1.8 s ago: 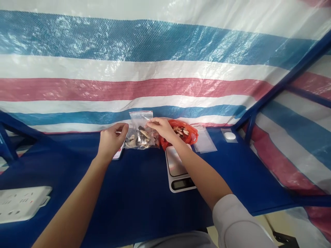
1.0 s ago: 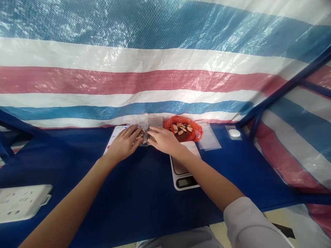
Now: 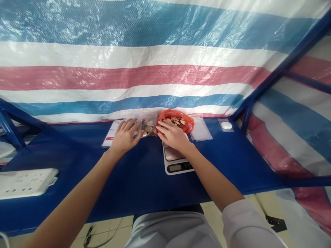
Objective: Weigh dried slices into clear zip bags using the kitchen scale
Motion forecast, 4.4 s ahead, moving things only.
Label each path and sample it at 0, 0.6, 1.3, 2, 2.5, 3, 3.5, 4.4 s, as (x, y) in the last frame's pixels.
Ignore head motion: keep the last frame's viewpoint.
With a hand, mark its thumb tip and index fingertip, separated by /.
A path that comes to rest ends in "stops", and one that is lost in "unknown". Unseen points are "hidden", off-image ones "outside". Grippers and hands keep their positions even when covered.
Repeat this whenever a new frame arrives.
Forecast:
clear zip bag: (201, 129) (201, 129) (201, 129) (201, 129) (199, 128) (187, 131) (173, 129) (165, 137)
left hand: (143, 131)/(142, 123) (157, 146)/(157, 138) (158, 148)/(158, 138) (158, 148)/(157, 138) (157, 148)/(157, 140) (175, 133)/(174, 131) (168, 129)/(164, 126) (161, 125)/(160, 121)
right hand: (159, 132)/(154, 128) (198, 137)/(194, 133) (195, 138)/(194, 133) (196, 134)/(194, 133) (204, 126)/(202, 128) (193, 126)/(191, 127) (182, 124)/(180, 126) (169, 123)/(168, 122)

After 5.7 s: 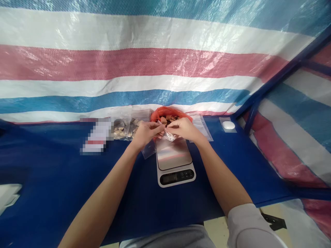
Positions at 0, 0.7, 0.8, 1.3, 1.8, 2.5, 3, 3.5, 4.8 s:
clear zip bag: (158, 140) (160, 140) (160, 140) (164, 139) (164, 136) (165, 131) (165, 133) (164, 132) (159, 130)
left hand: (168, 127)/(165, 131) (167, 128)/(163, 132) (167, 127)/(164, 133) (161, 131)/(159, 135) (173, 131)/(166, 116) (172, 132)/(166, 116) (173, 135)/(166, 117) (174, 134)/(168, 118) (168, 126)/(164, 118)
right hand: (167, 129)/(169, 136) (168, 129)/(169, 133) (167, 130)/(168, 135) (172, 126)/(173, 130) (172, 127)/(173, 130) (174, 121)/(175, 127) (167, 127)/(168, 132) (166, 126)/(164, 128) (172, 123)/(172, 123)

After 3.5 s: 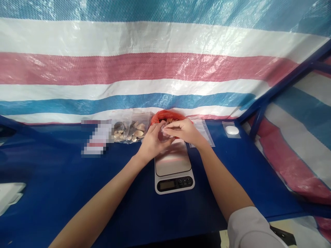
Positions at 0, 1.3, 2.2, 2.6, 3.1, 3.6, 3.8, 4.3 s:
pinch of dried slices: hidden hidden hidden (172, 129) (169, 123) (164, 129) hidden hidden
left hand: (174, 138)/(168, 122) (167, 131)/(163, 123) (168, 131)/(165, 125) (167, 131)/(164, 124) (170, 134)/(167, 123) (171, 137)/(170, 128) (171, 135)/(169, 125) (168, 132)/(166, 125)
right hand: (164, 131)/(163, 133) (173, 126)/(173, 126) (171, 129)/(171, 131) (170, 127)/(169, 128) (170, 126)/(167, 123) (166, 131)/(160, 131) (170, 128)/(164, 127) (171, 132)/(170, 134)

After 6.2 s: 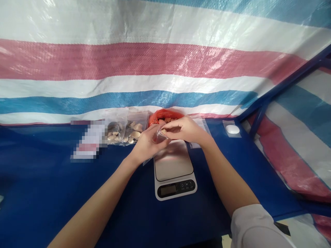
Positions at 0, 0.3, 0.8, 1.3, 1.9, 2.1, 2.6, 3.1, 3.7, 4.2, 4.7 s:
pinch of dried slices: hidden hidden hidden hidden hidden hidden hidden (174, 127) (164, 132) hidden hidden
left hand: (171, 139)/(171, 130) (171, 139)/(170, 129) (169, 136)/(165, 123) (168, 136)/(166, 123) (168, 136)/(166, 123) (168, 136)/(166, 124) (168, 136)/(166, 123) (168, 137)/(166, 124) (171, 141)/(171, 132) (170, 139)/(167, 122) (168, 135)/(164, 122)
right hand: (164, 133)/(161, 134) (164, 135)/(160, 134) (181, 123)/(176, 123) (180, 124)/(176, 124) (177, 124)/(176, 125) (175, 126)/(173, 125) (173, 126)/(172, 125) (172, 124)/(169, 123) (166, 134)/(162, 134) (168, 135)/(160, 132) (173, 127)/(171, 127)

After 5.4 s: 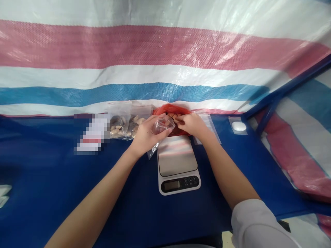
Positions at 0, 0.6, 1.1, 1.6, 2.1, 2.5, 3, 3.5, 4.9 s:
clear zip bag: (161, 131) (161, 134) (161, 135) (161, 137) (161, 139) (162, 138) (174, 145) (181, 150) (178, 145)
pinch of dried slices: (177, 121) (170, 124) hidden hidden hidden hidden hidden hidden hidden
left hand: (173, 130)/(170, 120) (174, 134)/(173, 118) (175, 138)/(173, 120) (174, 137)/(172, 117) (167, 128)/(169, 129) (166, 124)/(164, 128) (162, 148)/(162, 137) (171, 156)/(170, 142) (154, 159)/(153, 143)
right hand: (178, 123)/(174, 120) (172, 125)/(166, 125) (170, 131)/(170, 137) (169, 131)/(166, 134) (170, 127)/(165, 129) (171, 131)/(169, 131) (190, 141)/(188, 139) (201, 150)/(198, 147) (203, 148)/(199, 138)

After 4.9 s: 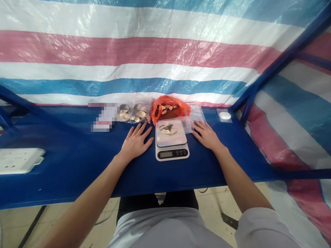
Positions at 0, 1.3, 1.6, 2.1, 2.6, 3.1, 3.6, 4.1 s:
left hand: (152, 138)/(151, 127) (162, 135)/(166, 127) (162, 136)/(166, 129) (169, 121)/(170, 118) (175, 111)/(176, 110) (174, 114)/(170, 115) (168, 111)/(163, 114) (168, 113)/(167, 116)
right hand: (193, 132)/(190, 125) (190, 126)/(190, 125) (189, 129)/(189, 128) (184, 122)/(183, 123) (183, 112)/(180, 114) (182, 110)/(181, 108) (181, 111)/(181, 113) (179, 113)/(179, 116)

